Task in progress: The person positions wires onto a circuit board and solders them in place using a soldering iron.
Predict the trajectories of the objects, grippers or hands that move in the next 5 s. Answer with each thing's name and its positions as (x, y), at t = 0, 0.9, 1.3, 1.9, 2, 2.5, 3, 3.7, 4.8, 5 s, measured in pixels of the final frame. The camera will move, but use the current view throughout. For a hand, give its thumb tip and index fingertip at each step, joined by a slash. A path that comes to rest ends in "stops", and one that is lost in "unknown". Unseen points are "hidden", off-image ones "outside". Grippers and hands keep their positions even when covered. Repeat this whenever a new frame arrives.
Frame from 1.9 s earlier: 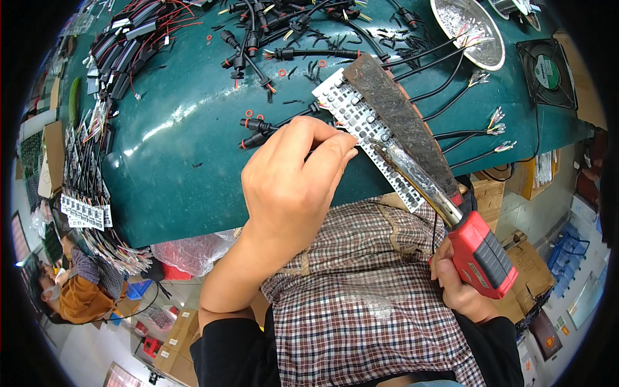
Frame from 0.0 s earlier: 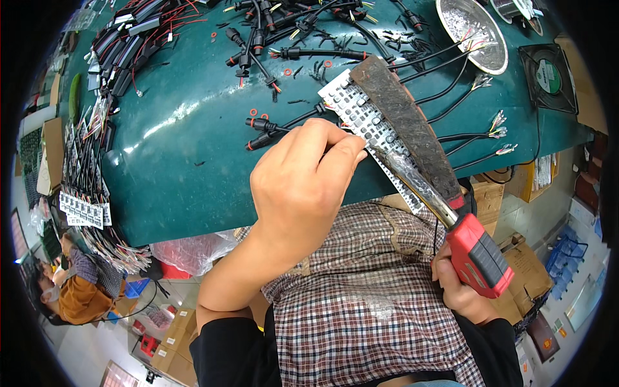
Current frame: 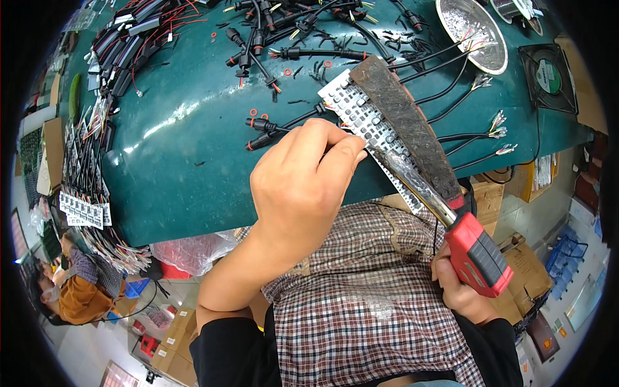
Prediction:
red soldering gun: (464, 244) (482, 239) (487, 236) (473, 239) (469, 237) (468, 237) (482, 238) (486, 235) (489, 229) (490, 229)
black connector cable: hidden hidden hidden hidden hidden hidden hidden (358, 149) (319, 161) (319, 161)
black connector cable: (247, 48) (247, 48) (247, 48) (247, 48) (247, 48) (247, 48) (247, 48) (247, 48) (225, 70) (171, 2)
right hand: (430, 270)/(432, 248) (441, 260)/(442, 254) (449, 255)/(449, 259) (436, 264)/(438, 245) (433, 264)/(436, 244) (432, 264)/(433, 247) (443, 258)/(444, 264) (447, 254)/(450, 254) (453, 250)/(457, 251) (455, 248)/(458, 249)

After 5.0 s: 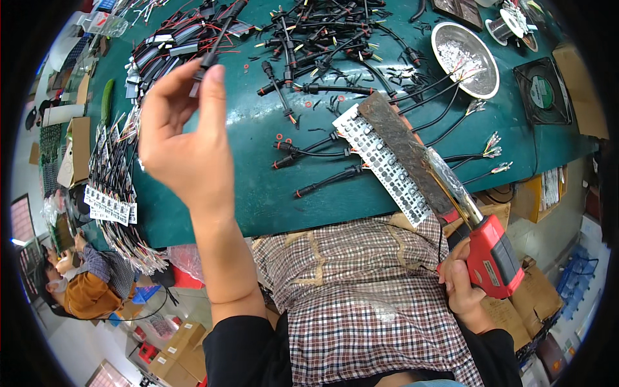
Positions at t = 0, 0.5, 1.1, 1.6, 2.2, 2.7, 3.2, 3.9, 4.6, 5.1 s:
red soldering gun: (486, 242) (487, 243) (474, 216) (482, 233) (474, 213) (476, 220) (478, 217) (485, 232) (467, 253) (463, 248)
black connector cable: (219, 41) (328, 151) (385, 239) (341, 203) (384, 241) (412, 245) (386, 234) (367, 213) (357, 191) (358, 191)
left hand: (213, 70)/(196, 65) (323, 154)/(303, 132) (396, 242)/(402, 226) (365, 198)/(358, 184) (404, 247)/(405, 229) (405, 256)/(407, 240) (400, 237)/(397, 221) (382, 215)/(373, 201) (366, 183)/(359, 181) (368, 182)/(359, 182)
right hand: (453, 260)/(456, 262) (453, 262)/(459, 262) (415, 248)/(427, 234) (435, 261)/(444, 232) (413, 245)/(430, 219) (414, 249)/(428, 227) (414, 244)/(429, 220) (419, 255)/(440, 230) (433, 280)/(437, 264) (432, 274)/(436, 253)

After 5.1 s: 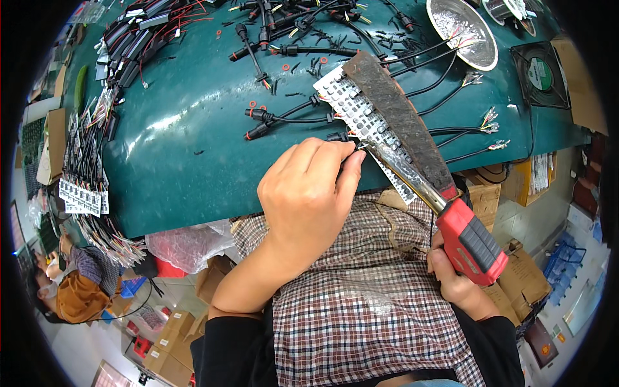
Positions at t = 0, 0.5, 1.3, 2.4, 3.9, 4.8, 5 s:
red soldering gun: (458, 228) (469, 233) (470, 238) (460, 239) (473, 245) (468, 247) (468, 248)
black connector cable: (343, 163) (343, 163) (334, 168) (343, 168) (355, 155) (353, 165) (351, 160)
right hand: (425, 256)/(429, 234) (436, 259)/(440, 235) (431, 265)/(433, 247) (425, 266)/(427, 247) (432, 269)/(435, 247) (431, 272)/(432, 255) (432, 269)/(436, 257)

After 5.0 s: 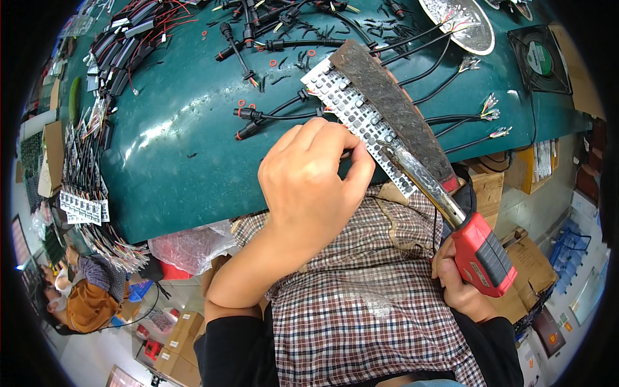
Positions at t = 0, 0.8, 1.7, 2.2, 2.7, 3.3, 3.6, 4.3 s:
red soldering gun: (471, 240) (472, 239) (459, 231) (459, 236) (469, 238) (473, 238) (469, 242) (458, 235)
black connector cable: (345, 155) (341, 156) hidden hidden hidden (348, 148) (331, 160) hidden
right hand: (435, 263)/(438, 250) (434, 265)/(435, 243) (426, 260)/(429, 240) (427, 263)/(429, 247) (432, 264)/(434, 245) (433, 264)/(435, 245) (431, 266)/(433, 249) (424, 264)/(427, 247)

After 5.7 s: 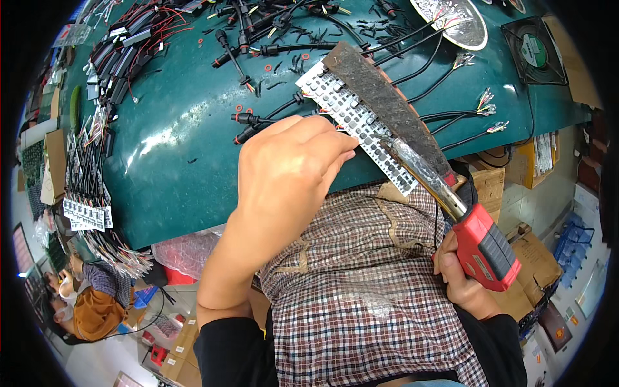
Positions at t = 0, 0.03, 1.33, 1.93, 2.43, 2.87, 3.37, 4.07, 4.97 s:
red soldering gun: (474, 233) (474, 234) (466, 236) (465, 239) (465, 239) (476, 246) (467, 241) (475, 244) (490, 238)
right hand: (435, 261)/(435, 240) (435, 262)/(435, 241) (430, 263)/(433, 249) (432, 264)/(434, 247) (430, 266)/(433, 249) (435, 268)/(436, 258) (431, 267)/(433, 251) (436, 265)/(440, 251) (447, 256)/(448, 259)

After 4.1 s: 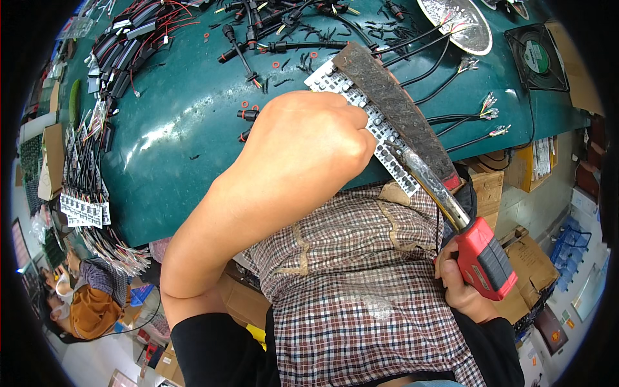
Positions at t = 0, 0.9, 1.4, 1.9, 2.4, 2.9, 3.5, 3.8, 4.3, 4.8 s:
red soldering gun: (475, 245) (490, 239) (492, 235) (492, 235) (493, 227) (493, 228) (486, 185) (479, 178) (473, 179) (489, 185)
black connector cable: (240, 56) (240, 56) (240, 56) (240, 56) (240, 56) (167, 40) (382, 205) (391, 215) (404, 219) (375, 219)
right hand: (437, 265)/(441, 252) (448, 257)/(448, 259) (453, 254)/(457, 236) (453, 253)/(457, 233) (457, 246)/(461, 226) (457, 247)/(460, 223) (427, 215)/(440, 191) (412, 218)/(433, 192) (411, 217)/(428, 199) (424, 209)/(439, 198)

